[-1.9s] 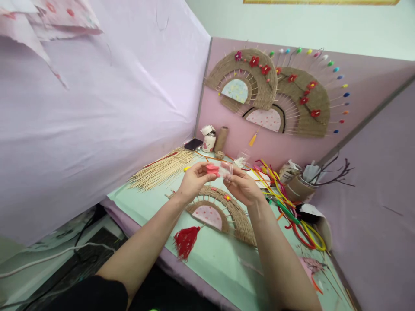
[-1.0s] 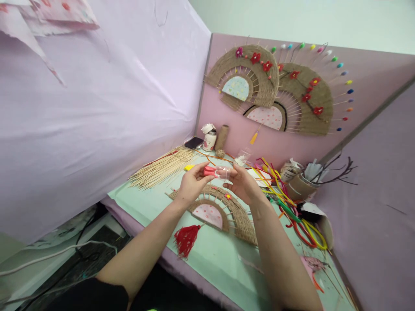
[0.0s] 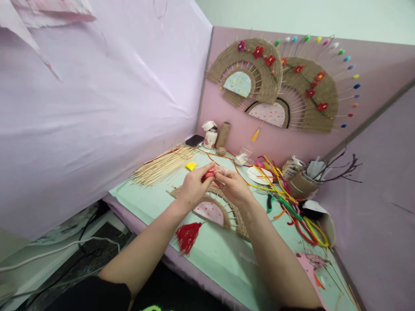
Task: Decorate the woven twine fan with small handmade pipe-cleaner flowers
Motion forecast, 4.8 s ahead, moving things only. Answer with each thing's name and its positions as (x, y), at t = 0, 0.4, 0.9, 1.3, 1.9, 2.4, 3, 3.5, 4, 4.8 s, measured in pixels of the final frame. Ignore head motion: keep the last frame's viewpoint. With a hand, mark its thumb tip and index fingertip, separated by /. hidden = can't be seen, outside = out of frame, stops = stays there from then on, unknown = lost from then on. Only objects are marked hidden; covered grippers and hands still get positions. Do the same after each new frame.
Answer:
left hand: (214, 176)/(215, 162) (211, 177)/(214, 167) (211, 181)/(211, 169) (211, 179)/(213, 171) (214, 175)/(213, 177) (210, 168)/(212, 176) (212, 168)/(212, 177) (209, 168)/(210, 180) (212, 171)/(212, 182) (211, 170)/(209, 179)
right hand: (215, 174)/(213, 174) (213, 177)/(209, 177) (223, 175)/(214, 172) (216, 180)/(212, 174) (219, 175)/(219, 182) (217, 177)/(219, 178) (217, 173)/(218, 173) (216, 177)/(213, 170) (213, 179)/(212, 173) (212, 180)/(213, 180)

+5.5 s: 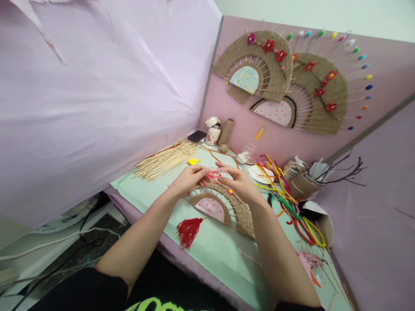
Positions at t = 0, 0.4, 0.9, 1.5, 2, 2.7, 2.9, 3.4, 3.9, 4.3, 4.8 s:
clear plastic bag of pink clay: (215, 175) (214, 175) (213, 174) (209, 170) (209, 166) stops
small pink clay bead: hidden hidden hidden (224, 165) (232, 164) (219, 170) (215, 172) (214, 174) (209, 173) hidden hidden
left hand: (213, 168)/(211, 176) (213, 169)/(209, 177) (211, 167)/(209, 173) (209, 164)/(207, 168) (212, 165)/(210, 158) (217, 173)/(215, 174) (217, 176)/(214, 175) (216, 173)/(215, 177) (209, 171)/(209, 172) (207, 173)/(204, 169) (209, 161)/(205, 158)
right hand: (217, 178)/(214, 173) (217, 178)/(219, 176) (224, 174)/(219, 174) (230, 162)/(231, 164) (233, 163)/(236, 160) (220, 171)/(217, 160) (217, 173)/(213, 172) (215, 175)/(212, 177) (226, 169)/(224, 170) (219, 169)/(217, 170) (219, 170)/(217, 171)

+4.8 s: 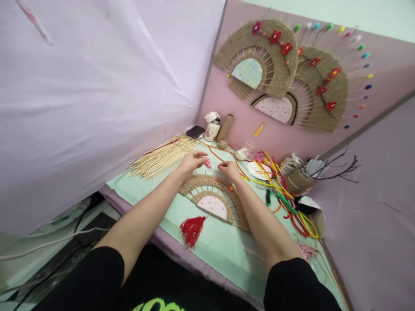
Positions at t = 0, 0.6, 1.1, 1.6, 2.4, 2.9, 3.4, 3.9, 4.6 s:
small pink clay bead: hidden hidden hidden hidden (211, 154) (209, 167) hidden hidden hidden
left hand: (211, 158)/(207, 155) (212, 163)/(209, 162) (212, 160)/(209, 160) (214, 160)/(212, 160) (208, 159)/(211, 153) (199, 158)/(211, 158) (186, 153)/(204, 153) (184, 157)/(205, 154) (180, 157)/(201, 154)
right hand: (219, 167)/(217, 168) (215, 163)/(214, 163) (213, 165)/(215, 163) (213, 162)/(220, 160) (223, 158)/(222, 156) (208, 182)/(207, 167) (196, 192)/(197, 172) (194, 196)/(195, 171) (192, 203)/(193, 170)

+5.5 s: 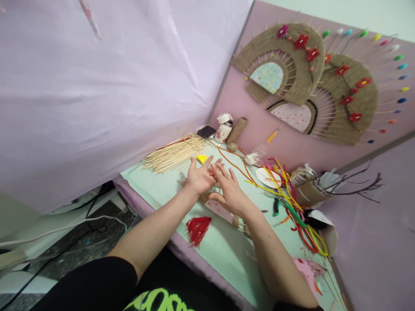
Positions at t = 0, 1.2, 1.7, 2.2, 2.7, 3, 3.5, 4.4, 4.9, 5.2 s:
clear plastic bag of pink clay: hidden hidden hidden (220, 165) (220, 165) (220, 165) (220, 165) (220, 165) (223, 165) (228, 163)
small pink clay bead: (211, 172) (211, 172) (233, 167) (226, 180) stops
left hand: (193, 156)/(214, 154) (197, 157)/(218, 156) (194, 155)/(210, 154) (196, 155)/(210, 156) (197, 155)/(210, 157) (197, 155)/(210, 156) (200, 156)/(211, 157) (213, 163)/(217, 165) (224, 168)/(221, 161) (227, 168)/(224, 164)
right hand: (205, 197)/(209, 166) (216, 182)/(209, 175) (233, 169)/(229, 168) (229, 179)/(226, 182) (228, 183)/(226, 183) (229, 182)/(227, 184) (232, 182)/(229, 182) (234, 181)/(227, 181) (247, 174)/(241, 171) (251, 170)/(246, 167)

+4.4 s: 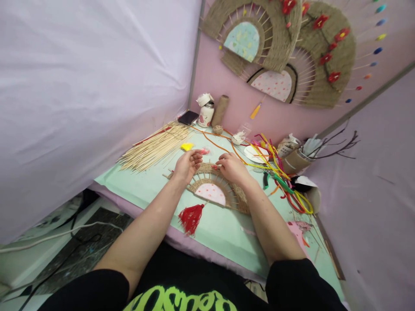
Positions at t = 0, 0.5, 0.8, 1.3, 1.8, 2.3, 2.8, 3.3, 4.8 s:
clear plastic bag of pink clay: (206, 151) (207, 151) (213, 147) (219, 152) (216, 151) (215, 151) (214, 153) stops
left hand: (196, 151)/(200, 152) (210, 154)/(206, 147) (213, 153)/(209, 149) (217, 155)/(220, 152) (215, 153)/(215, 151) (219, 155)/(210, 149) (219, 156)/(210, 149) (218, 155)/(209, 150) (219, 159)/(214, 157)
right hand: (221, 165)/(215, 166) (232, 155)/(226, 153) (236, 151)/(231, 149) (229, 152)/(232, 150) (225, 152)/(219, 152) (222, 155)/(218, 150) (219, 156)/(218, 153) (218, 154)/(219, 156) (215, 156)/(213, 155)

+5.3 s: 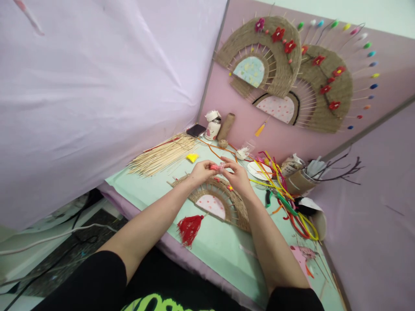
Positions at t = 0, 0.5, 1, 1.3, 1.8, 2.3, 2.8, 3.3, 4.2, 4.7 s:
small pink clay bead: hidden (227, 162) (229, 161) (221, 169) (217, 169) (214, 166) (211, 163) (209, 163) hidden hidden
left hand: (222, 171)/(218, 169) (218, 165)/(213, 163) (216, 160)/(212, 156) (224, 167)/(222, 173) (216, 165)/(217, 166) (217, 164)/(214, 165) (211, 159)/(212, 163) (206, 165)/(209, 157) (189, 147)/(204, 148) (185, 149)/(204, 149)
right hand: (219, 168)/(219, 169) (226, 164)/(226, 167) (228, 163)/(228, 163) (218, 170)/(220, 170) (217, 172)/(216, 163) (223, 166)/(221, 163) (222, 166)/(219, 165) (217, 168)/(214, 167) (198, 183)/(198, 167) (199, 182)/(201, 165)

